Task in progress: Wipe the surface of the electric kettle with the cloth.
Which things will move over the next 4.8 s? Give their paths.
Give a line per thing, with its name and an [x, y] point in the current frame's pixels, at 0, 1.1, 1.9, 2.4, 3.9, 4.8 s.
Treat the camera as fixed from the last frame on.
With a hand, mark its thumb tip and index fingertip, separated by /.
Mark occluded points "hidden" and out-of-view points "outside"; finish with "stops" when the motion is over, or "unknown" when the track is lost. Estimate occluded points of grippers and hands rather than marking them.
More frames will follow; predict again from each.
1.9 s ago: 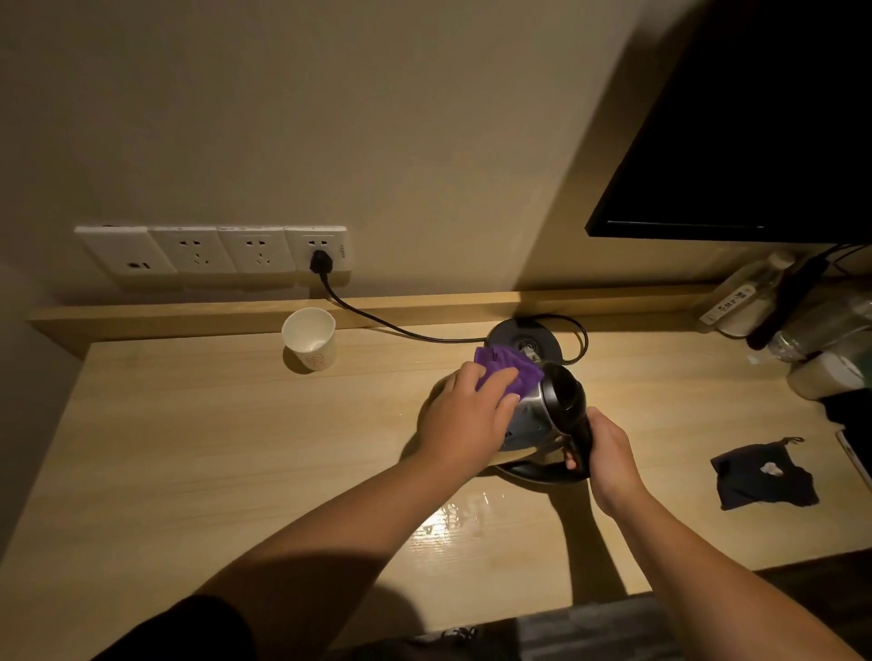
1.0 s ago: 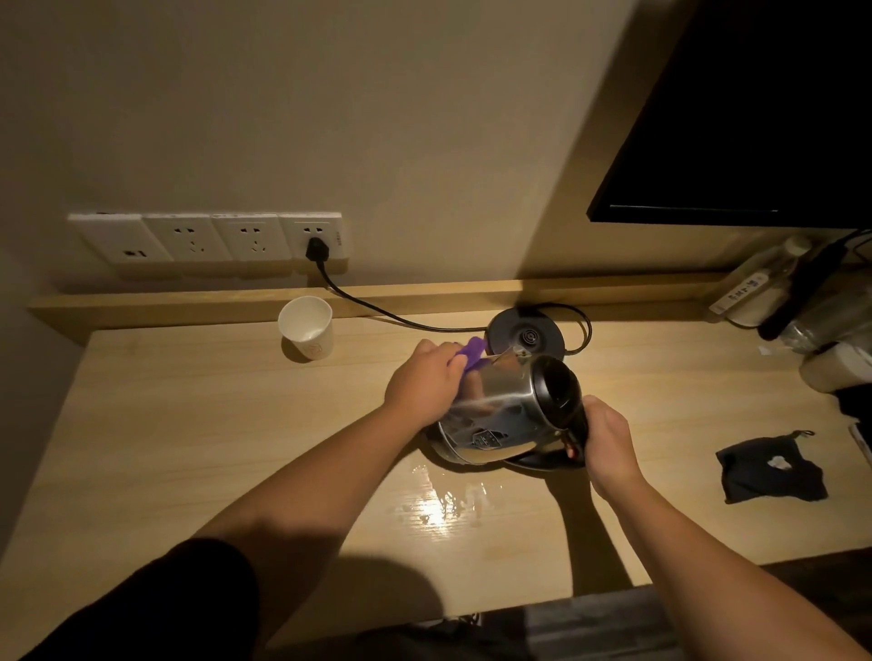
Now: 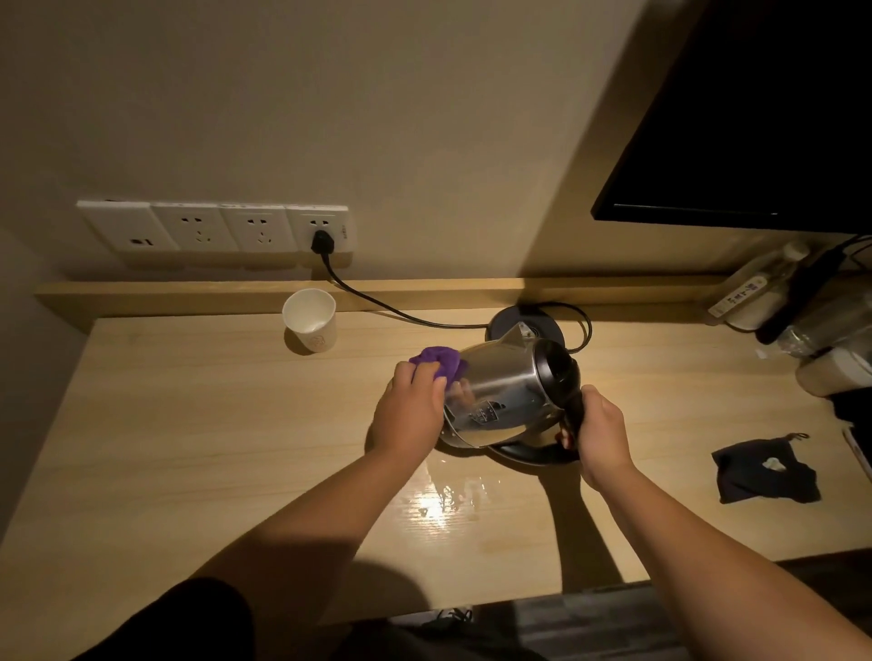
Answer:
stainless steel electric kettle: [501, 393] [500, 374] [496, 366] [500, 365] [509, 367] [511, 368]
purple cloth: [439, 364] [494, 365] [500, 378] [495, 379] [414, 378] [437, 356]
left hand: [435, 381]/[431, 368] [481, 417]/[497, 375] [477, 442]/[510, 387] [477, 431]/[502, 378] [412, 414]/[418, 374] [438, 330]/[447, 341]
right hand: [582, 396]/[568, 416] [577, 383]/[558, 397] [577, 371]/[555, 388] [579, 369]/[556, 387] [589, 376]/[567, 386] [587, 376]/[570, 386]

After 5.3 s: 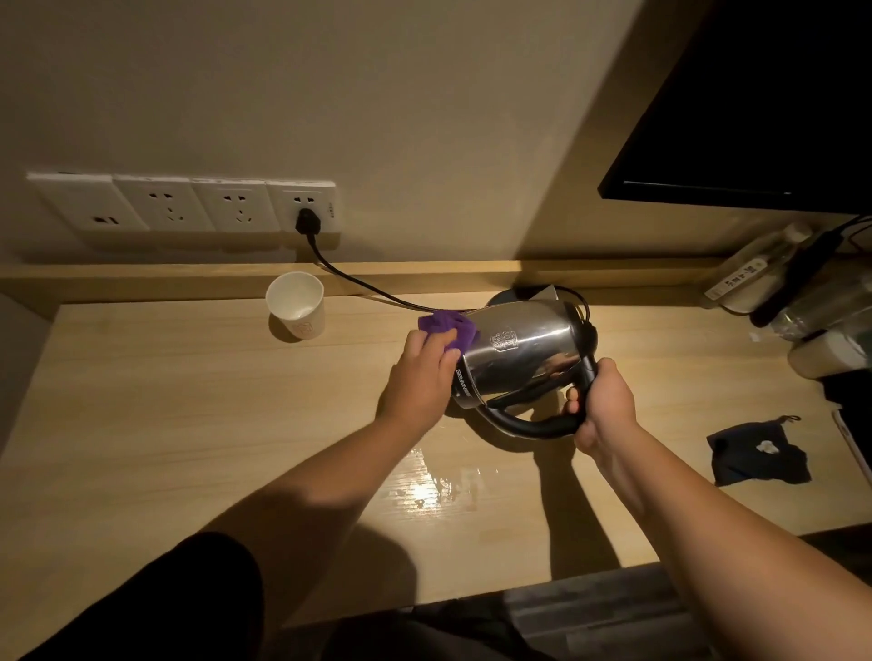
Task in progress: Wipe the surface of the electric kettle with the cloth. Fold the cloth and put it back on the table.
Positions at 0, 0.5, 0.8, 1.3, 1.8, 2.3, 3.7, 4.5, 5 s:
stainless steel electric kettle: [520, 354] [517, 349] [519, 349] [513, 355] [503, 353] [508, 373] [502, 384] stops
purple cloth: [448, 331] [470, 397] [467, 347] [451, 344] [457, 432] [398, 448] [230, 571] [306, 467] [307, 506]
left hand: [449, 349]/[449, 332] [471, 424]/[472, 406] [467, 376]/[467, 357] [456, 376]/[454, 353] [451, 438]/[454, 426] [408, 410]/[417, 411] [184, 581]/[205, 549] [266, 488]/[279, 465] [250, 565]/[275, 520]
right hand: [590, 369]/[569, 375] [586, 371]/[562, 377] [586, 372]/[563, 377] [583, 370]/[561, 378] [581, 352]/[562, 368] [577, 333]/[568, 365] [273, 547]/[258, 529] [330, 473]/[319, 451] [319, 559]/[333, 521]

